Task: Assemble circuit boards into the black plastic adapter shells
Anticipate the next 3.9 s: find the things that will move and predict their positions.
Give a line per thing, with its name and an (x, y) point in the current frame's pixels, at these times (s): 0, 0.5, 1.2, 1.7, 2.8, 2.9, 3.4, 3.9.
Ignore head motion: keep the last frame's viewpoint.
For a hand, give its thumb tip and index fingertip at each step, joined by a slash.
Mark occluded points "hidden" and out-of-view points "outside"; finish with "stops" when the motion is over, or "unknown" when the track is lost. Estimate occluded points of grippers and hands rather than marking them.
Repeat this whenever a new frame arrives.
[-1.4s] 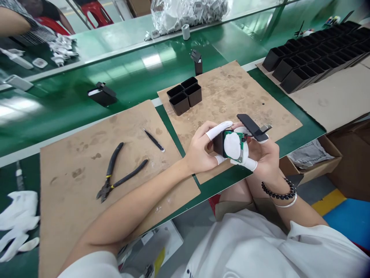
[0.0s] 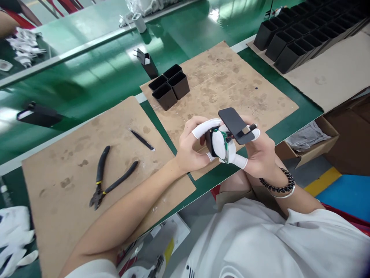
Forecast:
black plastic adapter shell: (212, 143) (212, 137) (210, 138) (208, 136) (227, 120) (223, 121) (216, 127) (222, 138)
circuit board with black plug cover: (221, 144) (219, 134) (217, 132) (212, 130) hidden hidden hidden (244, 131)
left hand: (230, 152)/(223, 125) (225, 149)/(218, 125) (224, 145)/(213, 126) (210, 143)/(209, 131) (208, 129)/(202, 108) (217, 141)/(206, 108) (220, 143)/(210, 115) (220, 148)/(220, 127)
right hand: (220, 156)/(218, 131) (220, 152)/(222, 106) (223, 132)/(221, 128) (208, 140)/(208, 132) (231, 121)/(238, 115) (231, 118)/(231, 117) (220, 131)/(220, 126) (239, 136)/(227, 126)

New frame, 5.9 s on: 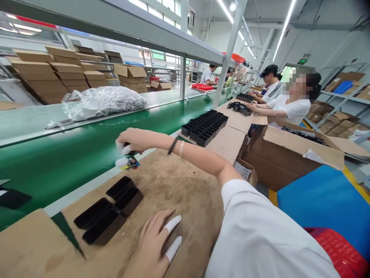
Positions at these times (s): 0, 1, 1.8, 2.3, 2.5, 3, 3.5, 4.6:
black plastic adapter shell: (129, 201) (129, 201) (160, 218) (162, 220) (161, 220) (158, 220) (159, 222) (159, 234)
circuit board with black plug cover: hidden hidden (160, 162) (168, 155) (164, 150) (161, 149) (179, 201) (168, 231)
circuit board with black plug cover: (127, 161) (180, 176) stops
left hand: (174, 235)/(179, 219) (182, 234)/(184, 218) (172, 225)/(157, 200) (174, 227)/(163, 205) (174, 227)/(164, 205) (175, 227)/(162, 204) (180, 229)/(161, 203) (183, 239)/(168, 207)

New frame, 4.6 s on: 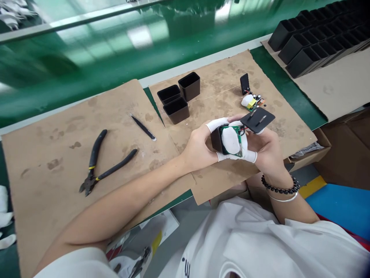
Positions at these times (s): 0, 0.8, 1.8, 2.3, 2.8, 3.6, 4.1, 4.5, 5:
black plastic adapter shell: (218, 140) (224, 144) (216, 133) (244, 120) (245, 115) (237, 136) (211, 108) (188, 23) outside
circuit board with black plug cover: (232, 141) (230, 145) (217, 127) (244, 116) (245, 111) (260, 131) (240, 113) hidden hidden
left hand: (239, 157)/(232, 122) (238, 162)/(234, 126) (219, 141)/(216, 122) (214, 135)/(208, 100) (222, 142)/(222, 112) (239, 153)/(230, 127) (223, 123)/(229, 122) (233, 148)/(238, 129) (235, 137)/(221, 115)
right hand: (226, 160)/(234, 128) (228, 158)/(228, 133) (216, 142)/(214, 135) (247, 127)/(247, 116) (239, 128)/(242, 119) (249, 134)/(241, 128) (227, 119)/(221, 105) (196, 32)/(192, 22) (207, 83)/(200, 85)

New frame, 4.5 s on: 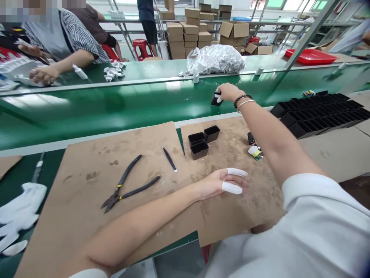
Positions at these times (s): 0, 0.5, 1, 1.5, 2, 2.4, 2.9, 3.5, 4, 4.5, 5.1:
black plastic adapter shell: (217, 99) (209, 104) stops
black plastic adapter shell: (212, 134) (216, 136) (230, 170) (232, 170) (230, 175) (231, 177) (233, 179) (233, 181) (233, 182) (231, 180) (228, 177)
circuit board with black plug cover: (255, 151) (255, 151) (261, 155) (267, 155) (252, 184) (250, 188) (249, 190) (250, 191) (253, 190) (248, 185) (241, 180)
left hand: (244, 194)/(248, 176) (246, 184)/(234, 161) (240, 182)/(231, 160) (243, 185)/(233, 160) (245, 190)/(237, 163) (249, 196)/(241, 167) (252, 198)/(242, 168) (251, 199)/(243, 169) (245, 200)/(239, 171) (240, 194)/(237, 170) (238, 187)/(233, 166)
right hand: (220, 101)/(218, 95) (225, 136)/(219, 135) (254, 159)/(256, 146) (263, 159)/(254, 151) (241, 186)/(242, 168) (247, 192)/(245, 175) (247, 195)/(246, 179) (248, 196)/(249, 181) (243, 198)/(242, 173) (253, 172)/(250, 166) (246, 172)/(245, 171)

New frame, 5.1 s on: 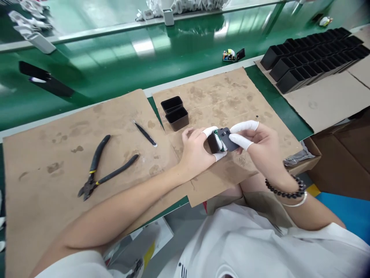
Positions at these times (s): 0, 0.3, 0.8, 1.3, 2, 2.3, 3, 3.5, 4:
black plastic adapter shell: (214, 143) (212, 143) (224, 137) (212, 144) (213, 143) (228, 133) (230, 133) (219, 141) (214, 129)
circuit board with black plug cover: (222, 141) (219, 139) (231, 127) (217, 137) (217, 132) (232, 128) hidden hidden (234, 127)
left hand: (224, 151)/(218, 131) (217, 149)/(216, 134) (226, 154)/(219, 135) (220, 150)/(218, 133) (220, 152)/(219, 128) (222, 147)/(208, 122) (228, 155)/(219, 125) (228, 153)/(217, 130) (214, 130)/(220, 130)
right hand: (231, 134)/(230, 132) (215, 144)/(219, 135) (226, 140)/(227, 133) (217, 150)/(212, 140) (215, 145)/(216, 135) (232, 136)/(231, 127) (230, 136)/(235, 128) (233, 136)/(237, 143) (241, 127)/(240, 108)

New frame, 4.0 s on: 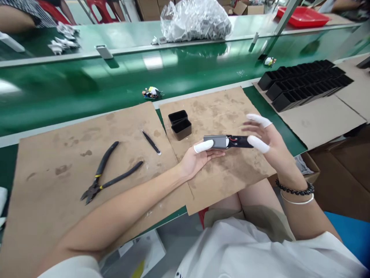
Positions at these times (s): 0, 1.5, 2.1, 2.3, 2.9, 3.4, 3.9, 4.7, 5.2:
black plastic adapter shell: (215, 143) (151, 73) stops
black plastic adapter shell: (182, 129) (182, 129) (195, 128) (209, 136) (229, 156) (224, 158) stops
circuit board with black plug cover: (151, 93) (216, 108) (232, 104) (244, 115) (254, 137) (238, 162) (235, 163) stops
left hand: (214, 143)/(220, 143) (217, 151)/(220, 144) (195, 138)/(203, 127) (212, 146)/(215, 126) (225, 171)/(220, 154) (226, 169)/(228, 146) stops
right hand: (239, 141)/(238, 124) (228, 95)/(222, 101) (230, 108)/(235, 105) (245, 122)/(243, 119) (257, 142)/(248, 136) (232, 173)/(240, 157) (231, 176)/(238, 153) (231, 174)/(236, 155) (230, 171)/(237, 155)

